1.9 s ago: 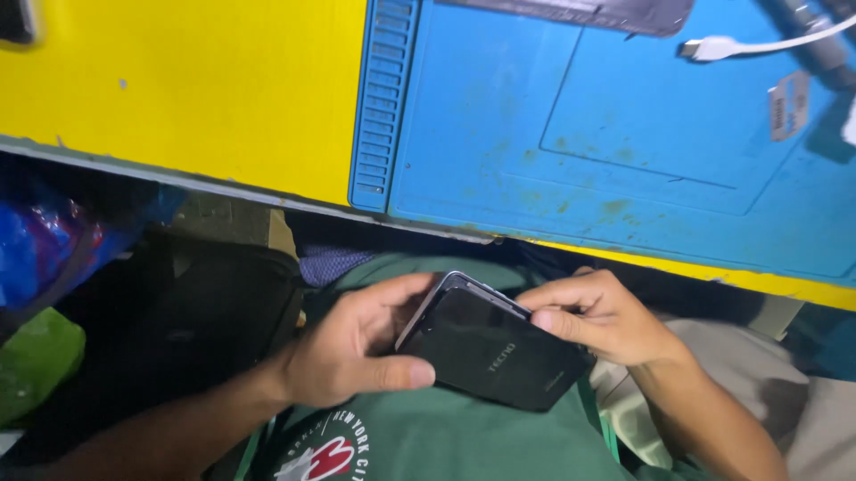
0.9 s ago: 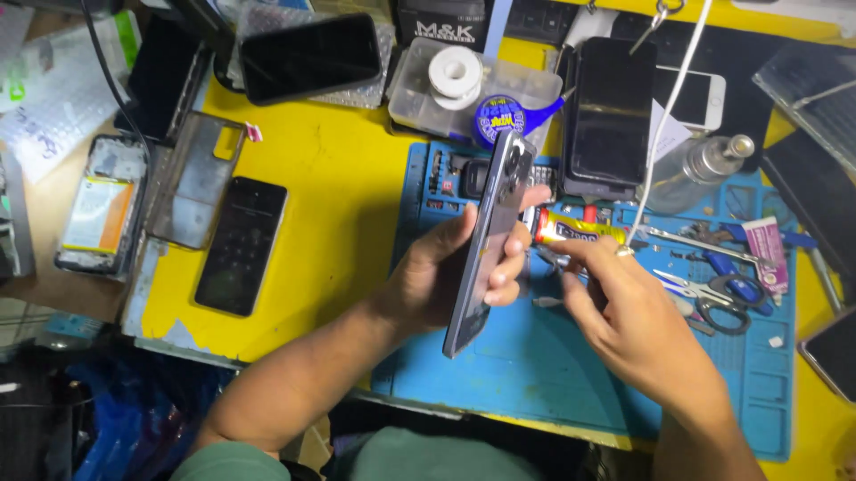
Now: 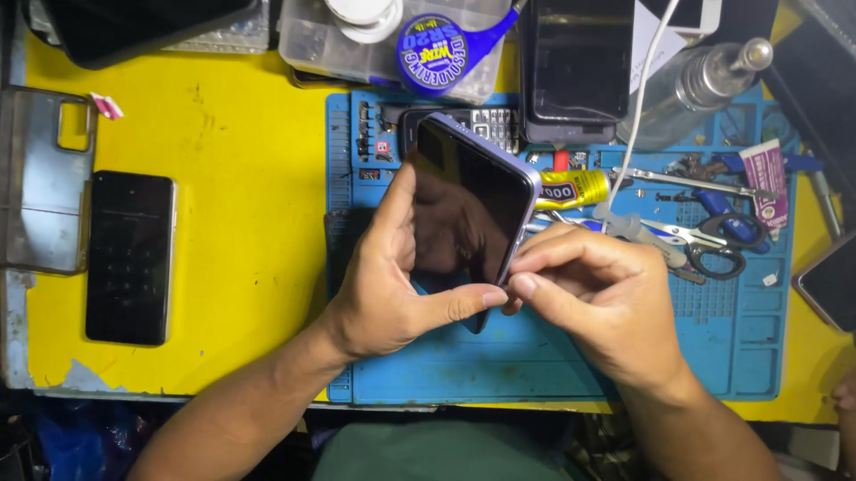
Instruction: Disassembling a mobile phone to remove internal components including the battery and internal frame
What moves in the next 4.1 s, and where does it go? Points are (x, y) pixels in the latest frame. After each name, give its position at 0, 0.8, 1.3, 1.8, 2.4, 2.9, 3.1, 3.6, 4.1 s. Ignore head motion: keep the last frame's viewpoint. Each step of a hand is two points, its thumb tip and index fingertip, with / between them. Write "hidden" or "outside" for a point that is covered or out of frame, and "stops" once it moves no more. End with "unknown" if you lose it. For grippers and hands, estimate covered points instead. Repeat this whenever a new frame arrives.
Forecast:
Tecno smartphone with lavender frame: (468, 218) (482, 222) (413, 177) (397, 178) (483, 224) (567, 258) (558, 253) (493, 271) (503, 272)
left hand: (504, 292)/(484, 211) (508, 303)/(460, 157) (440, 210)/(399, 140) (427, 211)/(375, 138) (433, 262)/(431, 249) (509, 313)/(516, 282) (459, 357)/(475, 324) (417, 329)/(428, 312) (411, 329)/(420, 317)
right hand: (516, 283)/(518, 279) (512, 286)/(525, 285) (482, 295)/(475, 255) (479, 288)/(478, 251) (547, 249)/(574, 205) (639, 232)/(597, 156) (597, 225)/(652, 128) (506, 256)/(610, 158) (503, 263)/(630, 174)

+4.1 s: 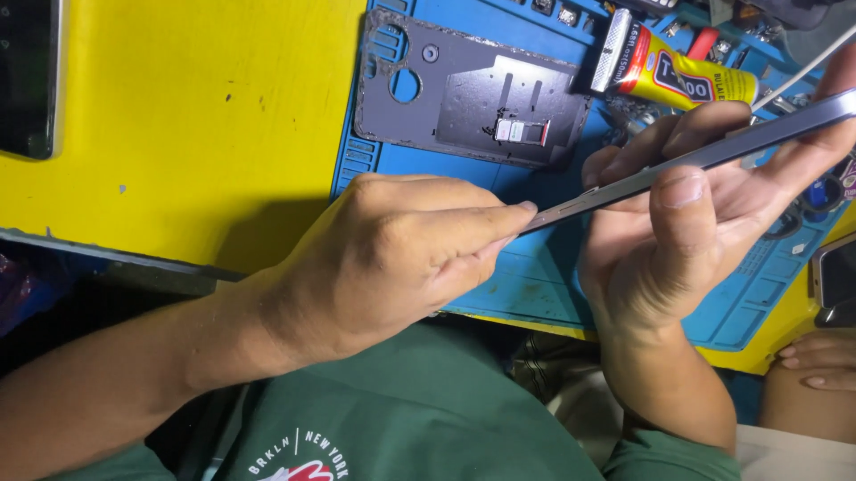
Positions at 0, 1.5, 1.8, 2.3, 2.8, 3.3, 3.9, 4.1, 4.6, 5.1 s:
Tecno smartphone with lavender frame: (662, 176) (680, 185) (703, 190) (662, 202) (597, 259) (533, 263) (536, 253) (539, 252) (528, 251) (534, 245)
curved metal tweezers: (683, 173) (683, 173) (683, 173) (683, 173) (683, 173) (683, 173) (683, 173) (683, 173) (728, 229) (577, 265)
left hand: (498, 225)/(530, 213) (580, 187)/(664, 152) (652, 217)/(675, 187) (564, 232)/(607, 218) (489, 269)/(491, 281) (428, 252)/(439, 225) (439, 252)/(438, 254) (462, 254)/(445, 230) (472, 272)/(464, 215) (478, 241)/(480, 208)
right hand: (680, 163)/(849, 85) (660, 191)/(832, 107) (675, 205)/(828, 118) (730, 194)/(806, 101) (682, 272)/(671, 227) (565, 287)/(589, 271) (636, 277)/(652, 238) (704, 190)/(716, 187) (709, 215)/(729, 201) (626, 270)/(574, 266)

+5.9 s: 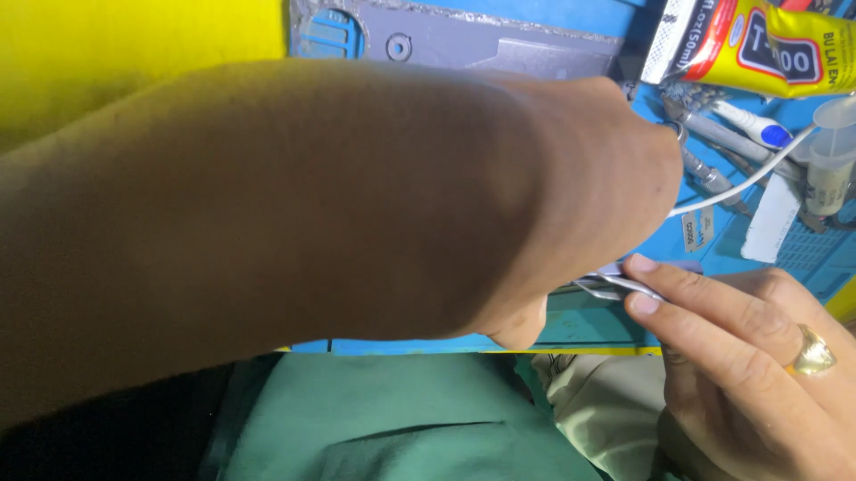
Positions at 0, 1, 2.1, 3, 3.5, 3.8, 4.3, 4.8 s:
Tecno smartphone with lavender frame: (568, 277) (582, 252) (574, 221) (578, 211) (579, 198) (577, 236) (577, 251) (577, 257)
curved metal tweezers: (629, 286) (631, 256) (611, 251) (614, 248) (614, 244) (620, 242) (618, 238) (614, 228)
left hand: (534, 303)/(587, 222) (522, 307)/(533, 234) (498, 271)/(481, 239) (503, 274)/(468, 233) (492, 259)/(452, 206) (490, 255)/(507, 250) (476, 264)/(543, 201) (479, 253)/(545, 202)
right hand: (676, 311)/(634, 300) (646, 281)/(616, 269) (632, 279)/(599, 257) (629, 283)/(600, 253) (636, 271)/(604, 256) (632, 273)/(606, 254) (629, 266)/(603, 250) (655, 264)/(590, 255)

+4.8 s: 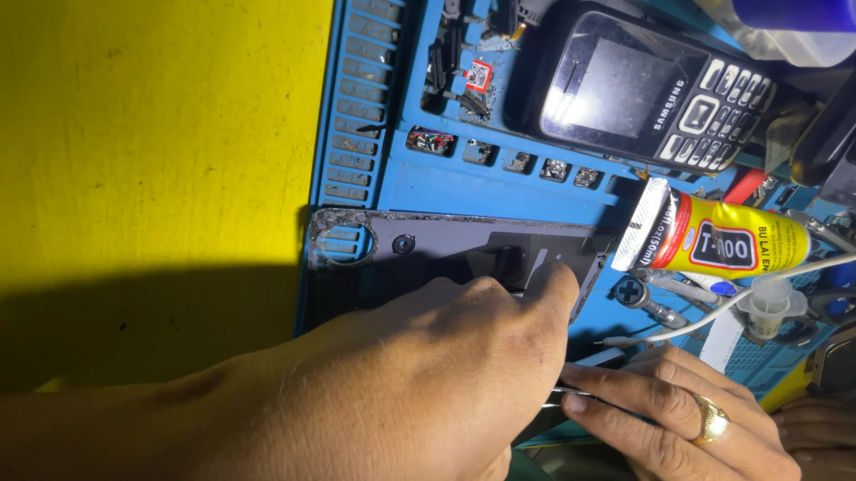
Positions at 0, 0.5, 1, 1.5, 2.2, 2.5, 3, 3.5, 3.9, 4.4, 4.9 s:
Tecno smartphone with lavender frame: (543, 412) (540, 413) (540, 411) (539, 410) (562, 380) (566, 364) (556, 387) (543, 407) stops
curved metal tweezers: (575, 393) (569, 395) (567, 394) (564, 389) (570, 394) (571, 393) (565, 386) (558, 388) (566, 390) stops
left hand: (456, 394)/(517, 353) (466, 419)/(522, 355) (460, 391)/(515, 353) (461, 394)/(521, 343) (501, 376)/(511, 380) (500, 380)/(512, 380) (481, 388)/(511, 369) (472, 380)/(513, 363) (472, 366)/(511, 363) (460, 386)/(511, 364) (466, 385)/(509, 364)
right hand: (608, 442)/(555, 406) (577, 424)/(554, 402) (573, 419)/(553, 400) (571, 416)/(553, 398) (568, 426)/(553, 397) (564, 420)/(551, 396) (564, 418)/(550, 401) (566, 418)/(545, 398) (572, 420)/(551, 403) (588, 416)/(568, 399) (579, 415)/(562, 395)

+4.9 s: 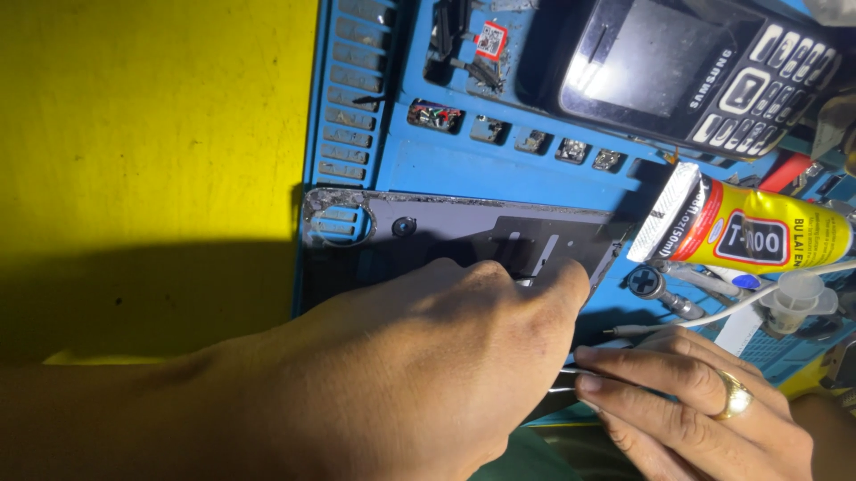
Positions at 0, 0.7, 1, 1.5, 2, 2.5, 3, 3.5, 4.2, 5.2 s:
Tecno smartphone with lavender frame: (555, 394) (555, 400) (558, 403) (586, 356) (577, 382) (571, 384) (569, 409) (532, 407) (529, 403) outside
curved metal tweezers: (583, 374) (577, 377) (580, 376) (589, 383) (620, 369) (681, 318) (664, 320) (635, 308) stops
left hand: (474, 368)/(521, 349) (475, 356)/(525, 349) (513, 373)/(522, 361) (520, 371)/(521, 376) (508, 369)/(514, 377) (477, 328)/(497, 372) (482, 399)/(562, 354) (479, 388)/(518, 395) (581, 360)/(557, 340) outside
right hand: (591, 404)/(574, 383) (577, 411)/(560, 385) (583, 413)/(556, 389) (595, 417)/(560, 389) (619, 413)/(606, 377) (675, 338)/(682, 320) (671, 357)/(676, 347) (622, 392)/(688, 369) (636, 417)/(689, 417) outside

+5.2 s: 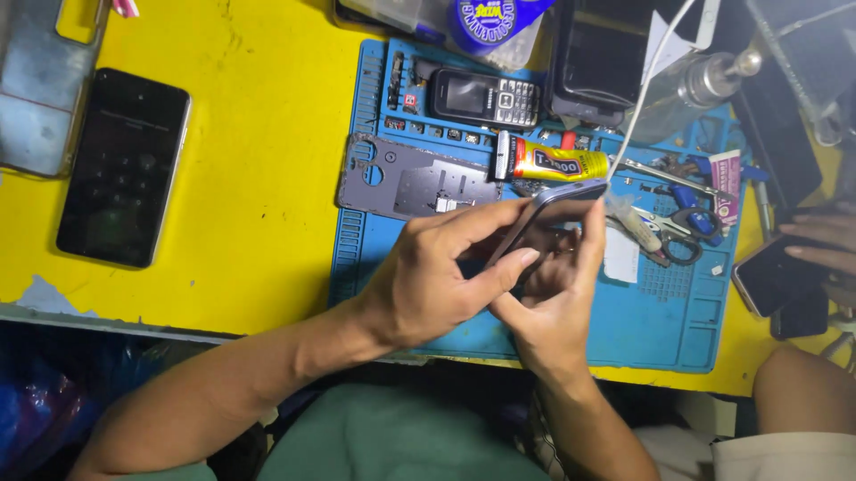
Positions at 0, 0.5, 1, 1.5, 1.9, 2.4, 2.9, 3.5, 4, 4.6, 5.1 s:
Tecno smartphone with lavender frame: (538, 240) (524, 255) (508, 252) (497, 252) (478, 269) (451, 288) (451, 295) (449, 299) (384, 321) (386, 324) (409, 330)
left hand: (526, 258)/(532, 204) (491, 248)/(516, 203) (472, 241)/(484, 204) (449, 250)/(460, 219) (427, 255)/(452, 227) (392, 297)/(455, 238) (404, 285)/(458, 243) (426, 263)/(448, 252) (361, 293)/(278, 303) (338, 334)/(304, 327) (308, 339)/(307, 355)
right hand: (486, 278)/(593, 193) (477, 284)/(576, 201) (458, 292)/(562, 193) (453, 292)/(553, 186) (439, 303)/(521, 196) (437, 315)/(490, 223) (437, 319)/(485, 226) (437, 314)/(473, 234) (426, 330)/(412, 263) (410, 318)/(371, 293) (460, 336)/(466, 304)

